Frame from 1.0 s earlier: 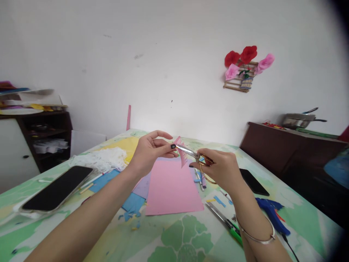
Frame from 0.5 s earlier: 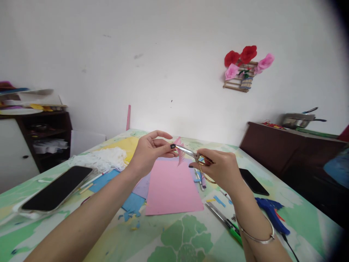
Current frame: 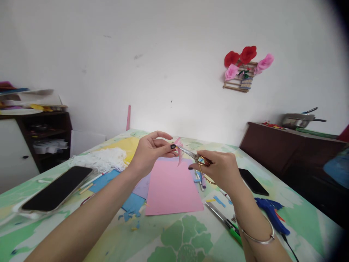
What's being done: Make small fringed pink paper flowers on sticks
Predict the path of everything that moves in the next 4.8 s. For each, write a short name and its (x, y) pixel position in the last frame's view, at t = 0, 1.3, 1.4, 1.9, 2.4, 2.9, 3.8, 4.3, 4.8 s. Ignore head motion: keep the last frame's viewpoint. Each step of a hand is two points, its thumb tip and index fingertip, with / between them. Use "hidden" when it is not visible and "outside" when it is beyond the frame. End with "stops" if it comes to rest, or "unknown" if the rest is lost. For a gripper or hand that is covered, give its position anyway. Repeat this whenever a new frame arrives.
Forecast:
fringed pink paper strip: (179, 149) (176, 193) (176, 198) (175, 196) (179, 201) (181, 198) (181, 207) stops
gold-handled scissors: (196, 157) hidden hidden hidden hidden hidden (178, 186) stops
left hand: (175, 145)/(172, 140) (176, 187)/(174, 188) (176, 190)/(173, 192) (179, 186)/(175, 190) (184, 194)/(181, 192) (180, 192)/(178, 194) (182, 195)/(181, 194) (180, 195)/(178, 199) (179, 193)/(178, 196)
right hand: (191, 165)/(198, 161) (181, 181)/(177, 177) (176, 188)/(174, 182) (182, 190)/(182, 181) (183, 189)/(182, 187) (187, 182)/(185, 185) (184, 194)/(184, 191) unknown

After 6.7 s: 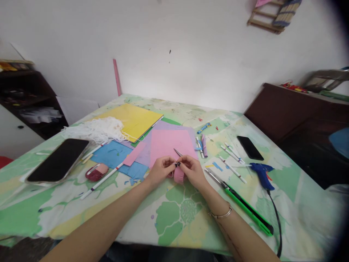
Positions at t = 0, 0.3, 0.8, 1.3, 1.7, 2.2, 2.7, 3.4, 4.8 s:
right hand: (179, 164)/(178, 163) (181, 164)/(178, 162) (179, 166)/(177, 164) (179, 165)/(177, 164) (180, 166)/(177, 165) (181, 167)/(177, 164) (181, 167)/(178, 165) (180, 163)/(181, 164) (181, 171)/(178, 171)

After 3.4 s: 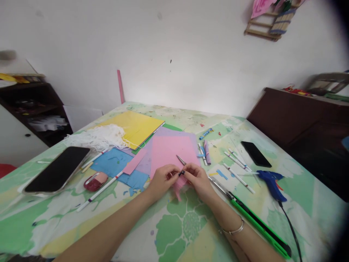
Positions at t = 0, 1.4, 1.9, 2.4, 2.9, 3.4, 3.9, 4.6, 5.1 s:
fringed pink paper strip: (179, 186) (174, 186) (175, 182) (175, 182) (178, 182) (177, 185) (172, 185) stops
short white cord stem: hidden hidden (175, 172) (176, 171) (176, 172) (174, 173) (172, 173) (167, 172) (169, 172)
left hand: (179, 175)/(183, 175) (180, 179)/(182, 177) (180, 175)/(181, 172) (180, 174)/(180, 171) (183, 177)/(183, 173) (182, 178)/(182, 175) (178, 180)/(180, 177) (174, 176)/(176, 175) (176, 178)/(177, 178)
right hand: (182, 172)/(182, 173) (182, 180)/(180, 180) (182, 176)/(182, 174) (182, 177)/(182, 173) (184, 176)/(184, 171) (183, 178)/(182, 173) (249, 180)/(248, 176) (267, 193)/(281, 192) (259, 182)/(270, 186)

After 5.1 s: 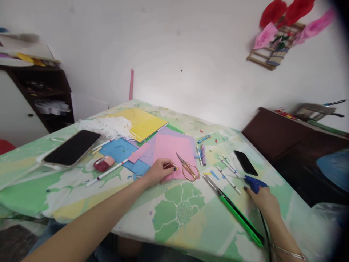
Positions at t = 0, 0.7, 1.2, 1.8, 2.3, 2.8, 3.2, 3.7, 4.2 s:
fringed pink paper strip: (170, 174) (170, 164) (168, 161) (170, 165) (170, 164) (170, 164) (170, 164) (168, 162) (170, 161)
blue hot glue gun: (255, 184) (270, 166) (203, 163) (197, 168) (197, 168) (197, 167) (197, 167) (214, 171) (258, 192)
short white cord stem: (170, 164) (169, 156) (167, 152) stops
left hand: (176, 169)/(177, 170) (175, 160)/(175, 161) (173, 156)/(173, 157) (173, 159)/(174, 159) (173, 159)/(175, 159) (172, 159)/(175, 159) (173, 159)/(174, 159) stops
right hand: (246, 186)/(255, 192) (251, 170)/(258, 169) (195, 167)/(193, 170) (190, 173)/(191, 181) (190, 173)/(193, 181) (190, 173)/(193, 183) (190, 174)/(192, 182) (208, 178)/(210, 178) (257, 196)/(264, 205)

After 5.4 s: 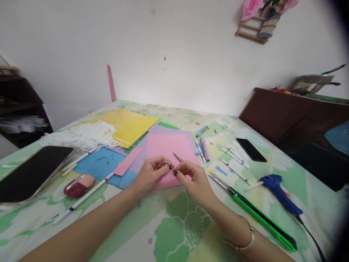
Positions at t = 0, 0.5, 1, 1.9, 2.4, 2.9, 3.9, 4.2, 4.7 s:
fringed pink paper strip: (170, 175) (170, 176) (171, 176) (172, 180) stops
short white cord stem: (165, 162) (165, 163) (164, 163) (167, 166) stops
left hand: (173, 166)/(172, 168) (171, 170)/(172, 170) (172, 170)/(172, 171) (173, 173)/(174, 175) (175, 174)/(175, 176) (177, 175)/(178, 174) (175, 168)/(175, 170) (174, 170)/(174, 173) (175, 171)/(174, 174)
right hand: (176, 173)/(174, 173) (177, 173)/(176, 174) (178, 172)/(177, 173) (178, 174)/(176, 173) (180, 175)/(178, 175) (182, 173)/(180, 173) (184, 166)/(181, 167) (182, 168)/(180, 165) (180, 171)/(178, 170)

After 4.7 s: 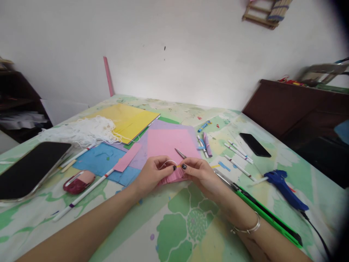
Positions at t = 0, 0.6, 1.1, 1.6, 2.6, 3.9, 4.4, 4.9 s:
fringed pink paper strip: (175, 175) (175, 176) (177, 176) (177, 176) (175, 180) (173, 183) (172, 182) (175, 184)
short white cord stem: (170, 162) (169, 163) (171, 163) (171, 165) (171, 168) hidden (168, 166) (162, 191)

